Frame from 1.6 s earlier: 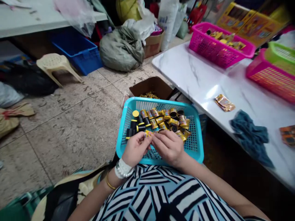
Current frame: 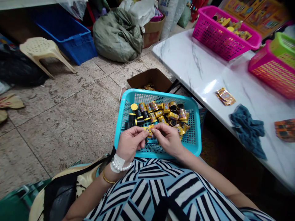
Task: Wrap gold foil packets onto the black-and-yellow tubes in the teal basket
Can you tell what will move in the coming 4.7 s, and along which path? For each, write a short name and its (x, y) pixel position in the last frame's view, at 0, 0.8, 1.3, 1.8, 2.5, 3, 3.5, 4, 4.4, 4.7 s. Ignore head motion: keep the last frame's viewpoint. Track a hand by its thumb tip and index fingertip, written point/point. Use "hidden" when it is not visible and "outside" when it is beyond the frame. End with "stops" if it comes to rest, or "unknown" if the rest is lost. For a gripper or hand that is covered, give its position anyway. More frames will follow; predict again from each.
gold foil sleeve: (150, 131) (146, 124) (146, 129) (146, 128) (147, 130) (149, 129) (173, 137) (192, 156) (186, 158) (174, 151)
black tube with yellow cap: (146, 115) (153, 115) (157, 114) (158, 128) (157, 132) (161, 129) (182, 140) (211, 163) (189, 158) (181, 152)
left hand: (150, 130)/(146, 133) (143, 127)/(140, 129) (143, 127)/(139, 128) (143, 127)/(140, 127) (145, 128)/(141, 127) (149, 127)/(144, 126) (178, 141)/(164, 132) (193, 159)/(172, 131) (194, 163)/(181, 146) (190, 164)/(178, 139)
right hand: (154, 129)/(153, 133) (144, 119)/(143, 115) (159, 118)/(157, 111) (159, 132)/(156, 123) (160, 136)/(156, 128) (162, 132)/(159, 127) (181, 152)/(184, 136) (214, 177)/(223, 160) (190, 168)/(194, 161) (190, 163)/(190, 152)

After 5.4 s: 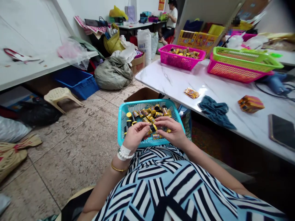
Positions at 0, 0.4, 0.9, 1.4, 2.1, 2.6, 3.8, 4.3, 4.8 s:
gold foil sleeve: (150, 127) (146, 131) (145, 128) (148, 122) (144, 124) (153, 126) (144, 129) stops
black tube with yellow cap: (153, 128) (152, 130) (151, 128) (152, 124) (149, 126) (154, 126) (148, 129) stops
left hand: (151, 127)/(151, 126) (152, 131)/(152, 127) (151, 128)/(149, 126) (144, 125)/(140, 125) (145, 128)/(146, 129) (152, 131)/(148, 127) (139, 122)/(143, 123) (142, 124)/(146, 123) (151, 130)/(150, 125)
right hand: (156, 132)/(154, 125) (154, 134)/(153, 127) (154, 132)/(153, 125) (156, 128)/(154, 122) (152, 131)/(152, 124) (157, 128)/(156, 123) (153, 136)/(152, 128) (150, 134)/(148, 126) (151, 134)/(149, 126)

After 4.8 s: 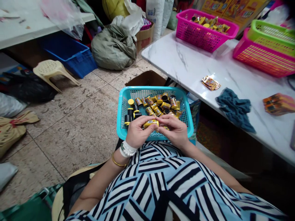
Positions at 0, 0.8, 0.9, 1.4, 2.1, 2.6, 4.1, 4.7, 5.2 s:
gold foil sleeve: (151, 124) (153, 125) (151, 124) (154, 123) (152, 114) hidden hidden hidden hidden
black tube with yellow cap: (152, 124) (154, 125) (152, 124) (154, 123) (152, 115) hidden hidden hidden hidden
left hand: (157, 125)/(157, 118) (156, 129)/(159, 121) (155, 126)/(156, 118) (153, 118)/(153, 126) (151, 116)/(153, 121) (146, 120)/(145, 119) (150, 120)/(148, 123) (147, 117)/(146, 125) (149, 119)/(147, 121)
right hand: (157, 129)/(156, 120) (157, 125)/(155, 122) (157, 123)/(154, 122) (156, 130)/(155, 119) (156, 119)/(153, 115) (199, 80)/(197, 79) (152, 119)/(159, 128) (149, 116)/(152, 123) (169, 111)/(167, 110)

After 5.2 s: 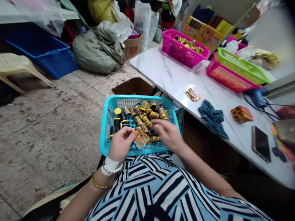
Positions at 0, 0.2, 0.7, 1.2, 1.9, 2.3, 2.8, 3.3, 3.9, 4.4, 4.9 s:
gold foil sleeve: (140, 135) (132, 131) (136, 135) (139, 133) (140, 133) (139, 134) (139, 133) (140, 133) (119, 124) (124, 126) (128, 126)
left hand: (140, 131)/(137, 133) (130, 126)/(127, 128) (137, 129)/(135, 132) (131, 131)/(135, 140) (132, 131)/(137, 131) (134, 131)/(137, 133) (135, 131)/(132, 133) (136, 133)/(137, 132) (118, 121)/(116, 125) (124, 124)/(121, 126) (128, 125)/(126, 125)
right hand: (160, 123)/(158, 121) (198, 111)/(204, 106) (136, 133)/(136, 134) (140, 126)/(145, 131) (140, 127)/(143, 132) (141, 127)/(143, 133) (141, 128)/(143, 134) (139, 130)/(141, 135) (128, 126)/(128, 124) (131, 127)/(127, 122) (138, 123)/(138, 120)

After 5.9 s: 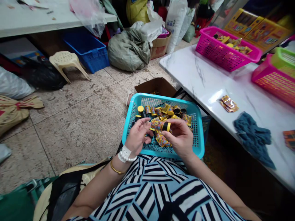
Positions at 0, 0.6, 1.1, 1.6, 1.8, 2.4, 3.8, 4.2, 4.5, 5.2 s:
gold foil sleeve: (157, 124) (157, 131) (159, 133) (158, 132) (159, 132) (157, 131) hidden hidden hidden hidden
black tube with yellow cap: (164, 126) (160, 132) (161, 133) (160, 133) (161, 132) (159, 132) hidden hidden hidden hidden
gold foil sleeve: (162, 140) (162, 140) (162, 140) (162, 140) (162, 140) (162, 140) (162, 140) (162, 140) (163, 140) (160, 133)
left hand: (152, 123)/(152, 122) (157, 126)/(158, 128) (163, 136)/(165, 130) (161, 131)/(159, 133) (164, 135)/(162, 133) (161, 133)/(162, 130) (162, 127)/(163, 130) (145, 118)/(144, 128) (151, 125)/(149, 127) (160, 133)/(158, 135)
right hand: (161, 132)/(167, 124) (163, 137)/(160, 127) (164, 138)/(164, 130) (164, 137)/(164, 129) (164, 136)/(164, 129) (161, 137)/(161, 131) (178, 125)/(176, 117) (241, 128)/(241, 131) (166, 138)/(167, 133) (163, 132)/(163, 133)

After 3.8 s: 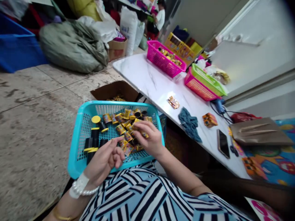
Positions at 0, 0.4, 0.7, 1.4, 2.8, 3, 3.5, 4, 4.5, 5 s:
gold foil sleeve: (126, 148) (126, 148) (127, 150) (120, 145) (97, 138) (98, 139) (103, 140) (107, 143) (112, 140) (108, 147)
black tube with yellow cap: hidden hidden hidden hidden (108, 149) (111, 151) (122, 136) (116, 144) (122, 143) (112, 147)
left hand: (119, 139)/(124, 141) (96, 135)/(96, 147) (107, 141)/(106, 142) (119, 146)/(118, 149) (96, 137)/(95, 140) (95, 138)/(95, 139) (101, 139)/(100, 140) (107, 139)/(106, 143) (105, 140)/(107, 137) (119, 149)/(118, 144)
right hand: (136, 132)/(133, 125) (181, 124)/(182, 125) (130, 147)/(131, 142) (122, 144)/(124, 145) (109, 139)/(106, 137) (112, 149)/(112, 148) (124, 142)/(118, 128) (117, 147)/(109, 134) (118, 149)/(118, 138) (120, 152)/(116, 144)

